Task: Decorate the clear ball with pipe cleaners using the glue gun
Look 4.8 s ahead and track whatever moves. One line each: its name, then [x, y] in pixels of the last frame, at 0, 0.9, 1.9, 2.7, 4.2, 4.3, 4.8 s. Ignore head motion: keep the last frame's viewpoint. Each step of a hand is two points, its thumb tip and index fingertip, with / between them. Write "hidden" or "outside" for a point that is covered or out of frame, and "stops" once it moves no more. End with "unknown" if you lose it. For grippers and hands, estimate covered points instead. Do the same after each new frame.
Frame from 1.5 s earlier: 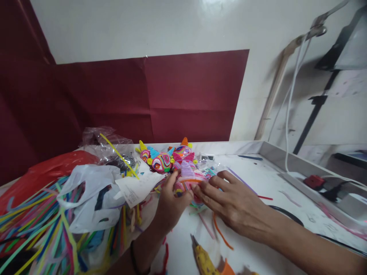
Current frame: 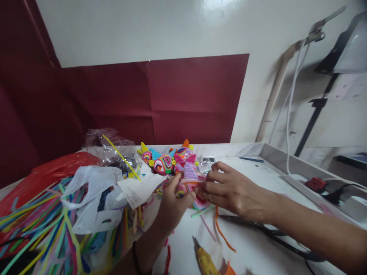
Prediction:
right hand: [204, 197]/[200, 196] [207, 192]/[195, 195] [209, 190]/[193, 195] [205, 189]/[189, 190] [208, 193]/[193, 192] [209, 192]/[192, 192] [206, 190]/[192, 192]

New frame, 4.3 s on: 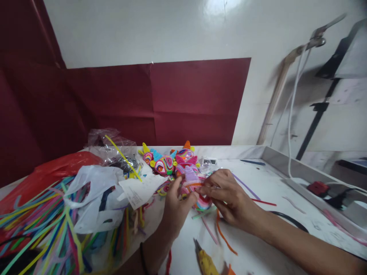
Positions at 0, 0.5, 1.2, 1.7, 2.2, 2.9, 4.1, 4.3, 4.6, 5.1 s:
clear ball wrapped in pink and purple pipe cleaners: [196, 189] [194, 189] [194, 185] [191, 182] [188, 178] stops
left hand: [194, 192]/[187, 174] [194, 193]/[187, 176] [189, 185]/[184, 171] [184, 181]/[180, 168] [181, 179]/[177, 163] [181, 178]/[181, 169] [181, 179]/[181, 173] [182, 178]/[178, 166] [182, 178]/[179, 170] [184, 177]/[180, 170]
right hand: [211, 194]/[194, 194] [208, 191]/[194, 193] [214, 178]/[215, 172] [195, 182]/[202, 173] [195, 178]/[203, 170] stops

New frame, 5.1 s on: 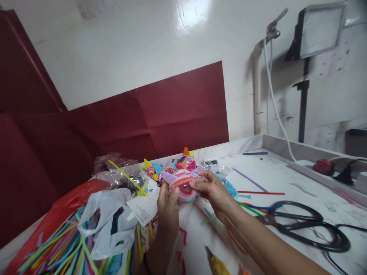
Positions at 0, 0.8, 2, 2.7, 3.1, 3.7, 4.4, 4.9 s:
right hand: [189, 184]/[198, 174] [188, 185]/[197, 176] [183, 189]/[192, 178] [183, 189]/[193, 179] [185, 187]/[194, 178] [190, 183]/[197, 181] stops

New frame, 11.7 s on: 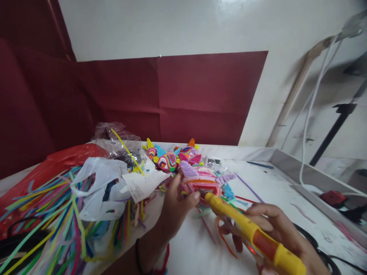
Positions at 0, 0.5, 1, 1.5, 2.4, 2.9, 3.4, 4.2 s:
clear ball wrapped in pink and purple pipe cleaners: [202, 185] [204, 185] [205, 185] [205, 185] [206, 187] [196, 184] [192, 182] [197, 188]
yellow glue gun: hidden hidden [261, 217] [259, 215] [269, 230] [241, 257] outside outside
left hand: [198, 191]/[191, 169] [202, 193]/[194, 169] [203, 194]/[195, 172] [203, 193]/[196, 170] [200, 192]/[197, 172] [191, 184]/[188, 169] [186, 182]/[182, 177] [198, 193]/[192, 176]

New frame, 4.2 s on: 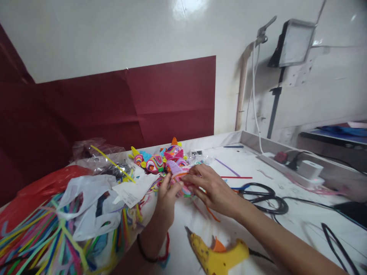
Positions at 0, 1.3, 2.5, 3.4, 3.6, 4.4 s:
left hand: [182, 181]/[176, 170] [175, 180]/[171, 172] [180, 183]/[177, 178] [178, 186]/[175, 178] unknown
right hand: [189, 186]/[180, 180] [180, 184]/[175, 183] [186, 186]/[176, 182] [183, 187]/[179, 187] [184, 187]/[178, 186] [179, 175]/[189, 160]

